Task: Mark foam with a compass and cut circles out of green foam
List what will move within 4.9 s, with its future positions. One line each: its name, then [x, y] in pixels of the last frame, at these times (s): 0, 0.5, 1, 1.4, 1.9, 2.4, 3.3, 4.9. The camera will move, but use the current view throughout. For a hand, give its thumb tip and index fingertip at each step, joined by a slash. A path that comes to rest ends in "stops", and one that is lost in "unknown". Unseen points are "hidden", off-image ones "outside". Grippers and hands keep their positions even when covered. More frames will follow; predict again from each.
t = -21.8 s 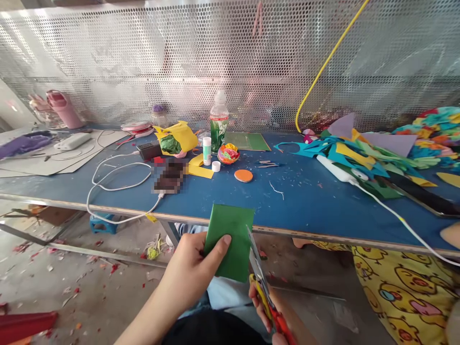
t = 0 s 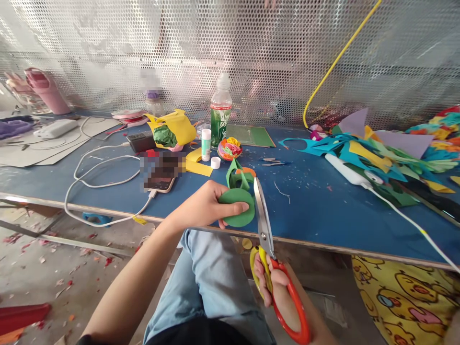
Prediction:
folded green foam sheet: [239, 178] [241, 183] [241, 183] [241, 183] [241, 183] [241, 183] [241, 183] [236, 213]
stack of green foam circles: [236, 207] [231, 210] [232, 209] [231, 211] [226, 203] [223, 203] [220, 228] [277, 201]
left hand: [250, 207]/[236, 219] [239, 212]/[225, 222] [236, 211]/[219, 220] [238, 209]/[220, 223] [231, 206]/[218, 215] [231, 207]/[219, 216] [236, 228]/[220, 240] [222, 227]/[239, 219]

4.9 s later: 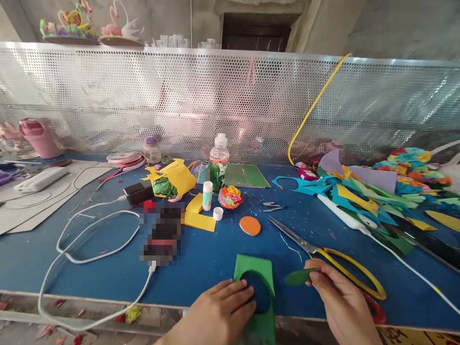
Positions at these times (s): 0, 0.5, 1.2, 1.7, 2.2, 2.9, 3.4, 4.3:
folded green foam sheet: [257, 292] [156, 205] [228, 254] [221, 312] [216, 294] [224, 320] [196, 299] outside
stack of green foam circles: [300, 277] [290, 270] [278, 262] stops
left hand: [247, 321]/[262, 303] [146, 213]/[150, 206] [220, 247]/[213, 229] [205, 278]/[200, 243] [201, 255]/[203, 259] [184, 259]/[178, 259] [162, 219]/[175, 221] [193, 227]/[209, 242]

